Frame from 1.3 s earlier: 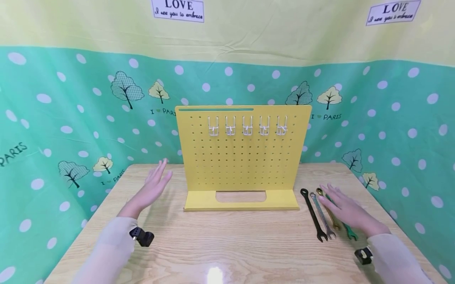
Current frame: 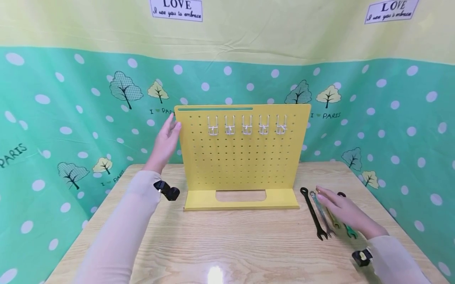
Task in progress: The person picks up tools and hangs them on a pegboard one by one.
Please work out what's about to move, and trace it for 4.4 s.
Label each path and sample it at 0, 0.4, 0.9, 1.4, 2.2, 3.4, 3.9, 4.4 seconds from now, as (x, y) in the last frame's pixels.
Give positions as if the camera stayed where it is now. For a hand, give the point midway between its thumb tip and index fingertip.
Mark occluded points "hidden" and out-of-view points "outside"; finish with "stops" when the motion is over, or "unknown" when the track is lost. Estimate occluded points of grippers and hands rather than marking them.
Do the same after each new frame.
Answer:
left hand: (172, 116) (175, 107) stops
right hand: (318, 193) (319, 196) (317, 203) (313, 210) (311, 212) (312, 211) (311, 209) (311, 201)

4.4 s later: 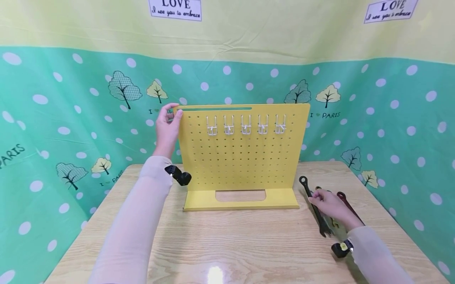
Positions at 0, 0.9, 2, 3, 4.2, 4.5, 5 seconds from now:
black wrench: (315, 207) (293, 193) (239, 171) (220, 157) (214, 153) stops
right hand: (310, 201) (288, 189) (234, 169) (214, 154) (211, 152) (215, 155) (224, 165)

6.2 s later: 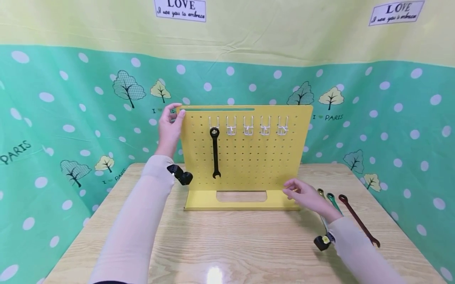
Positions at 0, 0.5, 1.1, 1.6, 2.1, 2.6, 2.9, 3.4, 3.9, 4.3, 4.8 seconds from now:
silver wrench: (322, 216) (322, 216) (322, 216) (322, 216) (321, 216) (322, 215) (322, 215) (323, 215) (321, 210) (319, 202) (310, 195)
right hand: (282, 189) (309, 198) (319, 206) (317, 210) (318, 214) (316, 213) (316, 211) (316, 210) (316, 204) (314, 198) (304, 192)

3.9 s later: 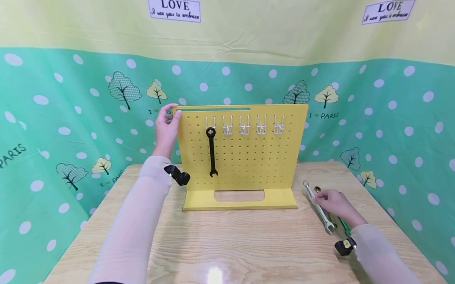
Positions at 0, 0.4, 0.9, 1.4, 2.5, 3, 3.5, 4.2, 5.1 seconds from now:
silver wrench: (318, 207) (315, 199) (305, 193) (286, 184) (241, 160) (236, 155) (234, 156) (230, 151) (228, 149)
right hand: (313, 201) (311, 196) (301, 190) (281, 181) (236, 154) (230, 151) (228, 152) (226, 149) (231, 149)

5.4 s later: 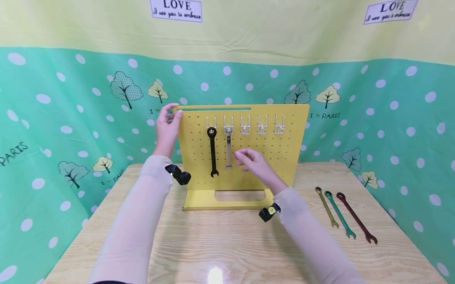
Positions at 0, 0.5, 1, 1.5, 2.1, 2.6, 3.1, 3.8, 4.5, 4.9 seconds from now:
right hand: (233, 154) (241, 158) (260, 168) (284, 178) (311, 192) (324, 199) (323, 203) (320, 206) stops

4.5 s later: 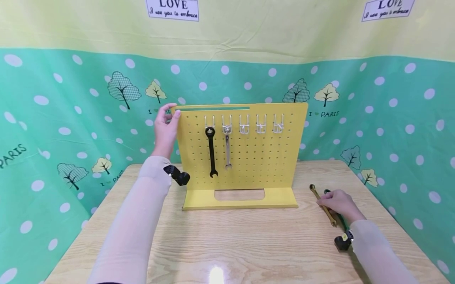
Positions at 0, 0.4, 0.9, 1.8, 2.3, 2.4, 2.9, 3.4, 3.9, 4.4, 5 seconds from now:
gold wrench: (323, 205) (322, 206) (321, 202) (313, 190) (297, 185) (293, 183) (276, 178) (263, 168) (254, 157) (250, 152) (249, 151)
right hand: (320, 203) (319, 203) (318, 198) (309, 188) (293, 182) (289, 181) (272, 176) (259, 166) (250, 154) (246, 149) (244, 148)

